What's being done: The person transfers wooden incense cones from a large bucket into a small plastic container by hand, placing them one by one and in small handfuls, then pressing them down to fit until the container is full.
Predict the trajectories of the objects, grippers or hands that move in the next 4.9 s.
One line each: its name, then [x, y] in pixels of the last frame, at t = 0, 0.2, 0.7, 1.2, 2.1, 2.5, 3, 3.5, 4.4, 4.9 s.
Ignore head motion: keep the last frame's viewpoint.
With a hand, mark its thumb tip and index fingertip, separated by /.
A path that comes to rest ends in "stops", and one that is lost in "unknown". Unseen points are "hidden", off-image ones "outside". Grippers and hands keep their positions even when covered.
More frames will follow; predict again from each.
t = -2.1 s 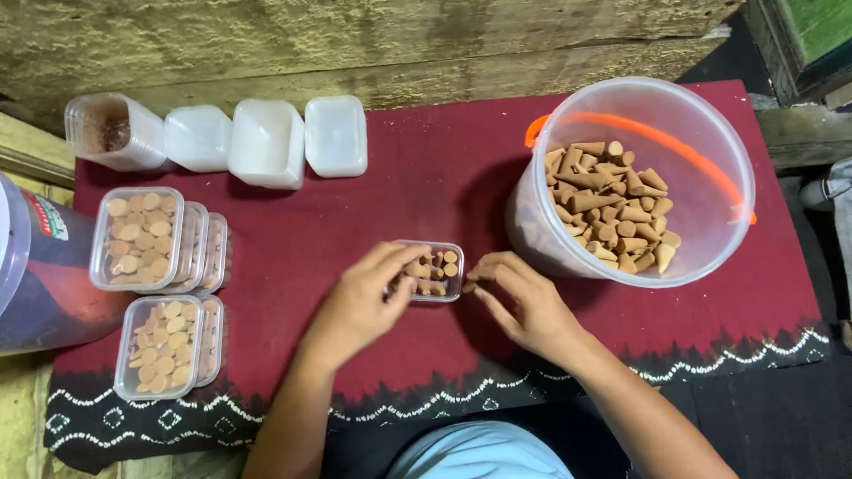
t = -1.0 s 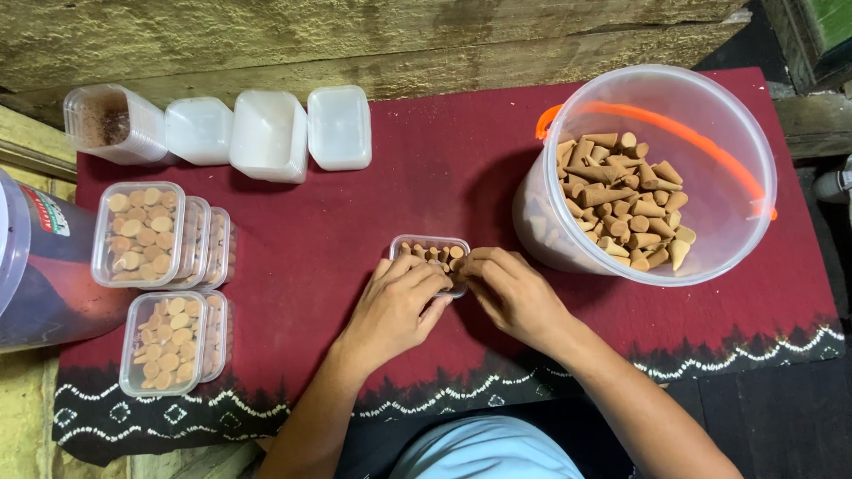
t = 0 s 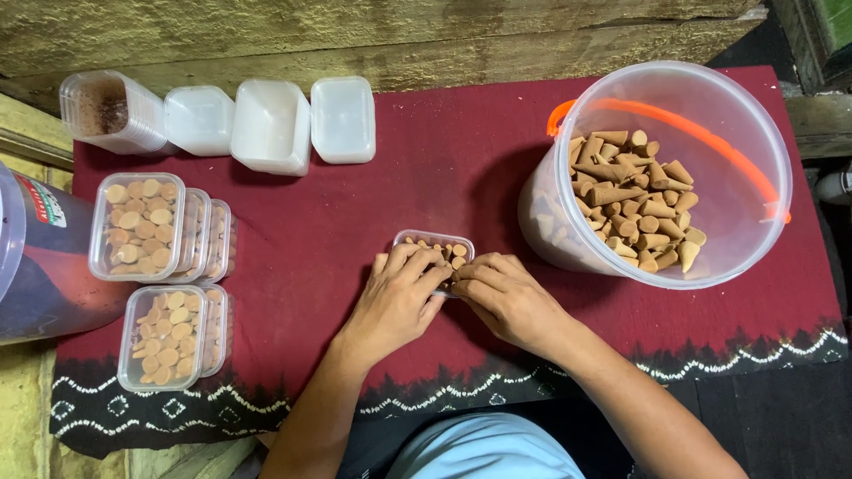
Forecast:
brown incense cone: hidden hidden hidden hidden hidden hidden hidden [654, 148] [443, 282] [451, 282]
left hand: [438, 294]/[446, 279] [440, 300]/[449, 274] [428, 301]/[434, 270] [436, 308]/[441, 271] [388, 236]/[397, 248] [395, 240]/[397, 251] [398, 242]/[397, 255] [421, 274]/[424, 229] [409, 302]/[417, 227] [412, 301]/[418, 229]
right hand: [456, 293]/[455, 293] [469, 288]/[465, 281] [444, 283]/[444, 280] [491, 305]/[490, 299] [595, 163]/[602, 164] [655, 145]/[675, 136] [686, 199]/[657, 175] [672, 165]/[657, 146] [448, 290]/[447, 286] [446, 295]/[456, 296]

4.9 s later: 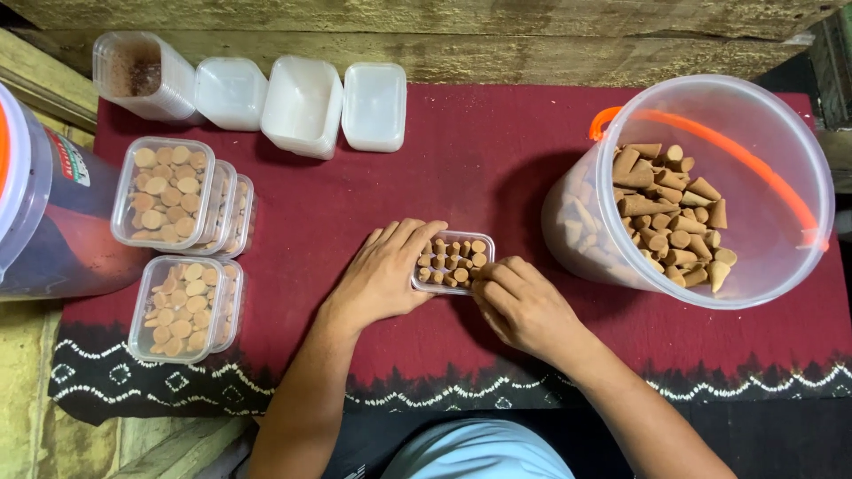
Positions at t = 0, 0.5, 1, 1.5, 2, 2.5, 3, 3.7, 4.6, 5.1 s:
brown incense cone: [475, 281] [484, 275] [487, 288] [490, 283] [489, 285] [492, 290] [492, 290] [492, 290] [492, 290] hidden
brown incense cone: hidden hidden hidden hidden hidden hidden hidden hidden [705, 167] [522, 212]
left hand: [430, 296]/[444, 224] [437, 298]/[448, 226] [441, 303]/[452, 227] [446, 301]/[459, 229] [449, 309]/[457, 222] [453, 316]/[454, 276] [461, 317]/[471, 280] [461, 305]/[475, 274] [438, 269]/[453, 264] [509, 258]/[495, 192]
right hand: [469, 294]/[478, 296] [484, 301]/[479, 289] [485, 308]/[485, 269] [495, 299]/[490, 289] [500, 299]/[494, 287] [589, 342]/[579, 331] [608, 337]/[599, 335] [726, 287]/[727, 268] [702, 159]/[701, 139] [531, 222]/[528, 197]

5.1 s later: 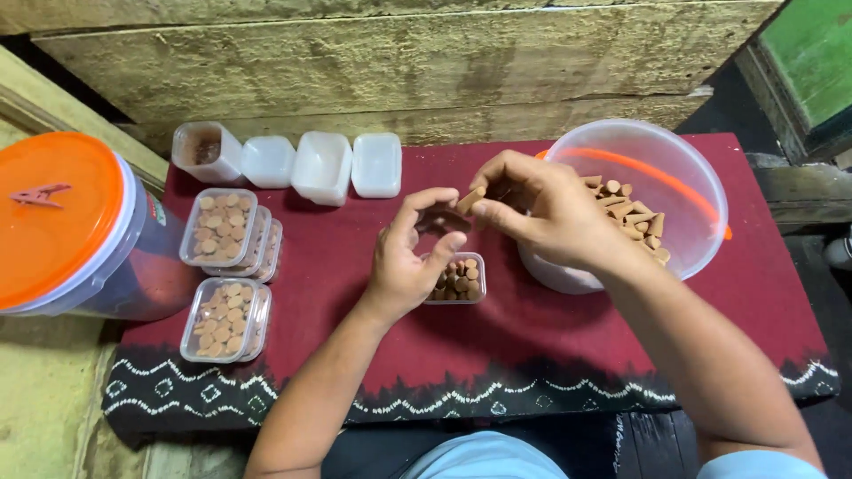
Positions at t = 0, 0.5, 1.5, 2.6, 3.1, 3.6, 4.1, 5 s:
clear bucket with orange handle: [626, 206] [626, 206] [626, 206] [626, 206] [626, 206] [611, 213] [597, 208] [595, 210]
brown incense cone: [470, 201] [417, 223] [435, 274] hidden hidden hidden hidden hidden
brown incense cone: hidden [465, 239] [454, 272] [463, 270] hidden hidden hidden hidden
left hand: [464, 233]/[452, 190] [408, 232]/[407, 210] [439, 278]/[440, 271] [436, 277]/[443, 268] [412, 248]/[420, 257] [600, 200]/[603, 190] [600, 211]/[597, 199] [610, 177]/[598, 184]
right hand: [477, 207]/[473, 190] [459, 249]/[462, 228] [458, 280]/[462, 274] [473, 279]/[471, 273] [602, 292]/[612, 300] [691, 133]/[669, 118] [688, 136]/[667, 131] [678, 153]/[672, 135]

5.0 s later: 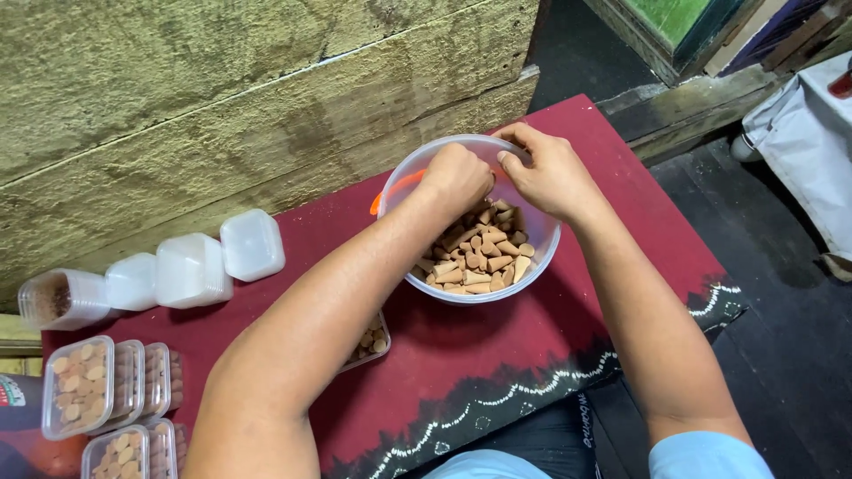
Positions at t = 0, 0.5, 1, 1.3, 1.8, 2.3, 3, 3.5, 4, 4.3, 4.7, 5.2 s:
tan incense cone: hidden hidden hidden hidden hidden hidden [405, 184] [404, 193] [378, 192] [292, 231] [286, 318] [324, 335]
brown incense cone: hidden hidden hidden hidden hidden hidden hidden hidden hidden [459, 162] [387, 276] [340, 330]
left hand: [476, 180]/[471, 189] [442, 186]/[442, 195] [446, 189]/[440, 197] [442, 192]/[441, 198] [424, 209]/[443, 190] [410, 199]/[412, 191] [404, 204]/[413, 179] [404, 206]/[405, 191] [372, 202]/[373, 184] [287, 235]/[292, 223] [286, 325]/[284, 303] [326, 345]/[323, 337]
right hand: [501, 154]/[493, 137] [500, 154]/[493, 136] [501, 155]/[493, 138] [501, 158]/[494, 138] [503, 160]/[492, 140] [458, 222]/[456, 218] [463, 231]/[473, 213] [454, 228]/[461, 214] [461, 202]/[452, 178] [470, 172]/[463, 154] [397, 285]/[377, 270] [342, 341]/[340, 332]

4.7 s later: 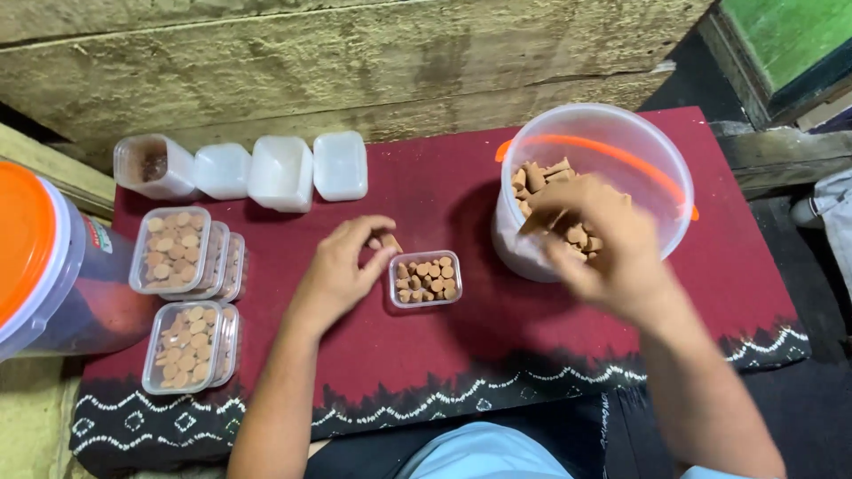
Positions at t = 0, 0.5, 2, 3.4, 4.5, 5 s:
tan incense cone: [391, 242] [404, 273] hidden hidden hidden hidden
brown incense cone: [534, 222] [433, 269] hidden hidden hidden hidden
left hand: [389, 250]/[393, 228] [403, 282]/[402, 274] [370, 262]/[377, 263] [371, 269]/[390, 257] [356, 265]/[375, 266] [365, 270]/[384, 270]
right hand: [538, 233]/[529, 213] [432, 280]/[433, 271] [393, 274]/[397, 265] [525, 321]/[509, 314] [570, 195]/[576, 204] [572, 196]/[555, 194]

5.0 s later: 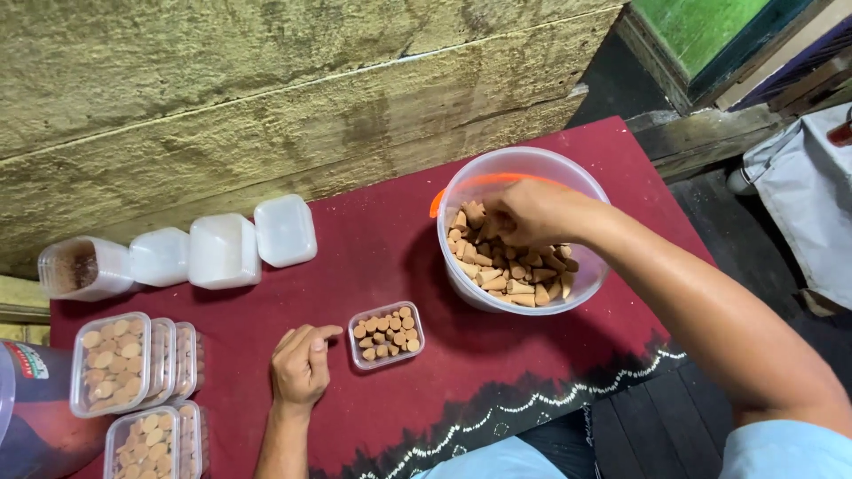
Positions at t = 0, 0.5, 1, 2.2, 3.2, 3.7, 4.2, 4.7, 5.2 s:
tan incense cone: hidden hidden hidden [511, 168] [517, 164] [463, 159] [312, 366] [363, 353] hidden
brown incense cone: hidden hidden hidden hidden [550, 198] [565, 184] [438, 351] [381, 339] hidden
left hand: [317, 339]/[338, 332] [470, 290]/[476, 286] [511, 250]/[512, 245] [509, 177]/[525, 155] [513, 176]/[527, 155] [463, 168]/[467, 141] [318, 368]/[316, 351] [366, 357]/[361, 352] [370, 357]/[365, 354]
right hand: [507, 230]/[492, 229] [552, 212]/[536, 182] [576, 204]/[553, 199] [541, 268]/[554, 251] [556, 198]/[541, 188] [570, 187]/[558, 167] [437, 361]/[426, 343] [386, 350]/[390, 344] [385, 350]/[387, 347]

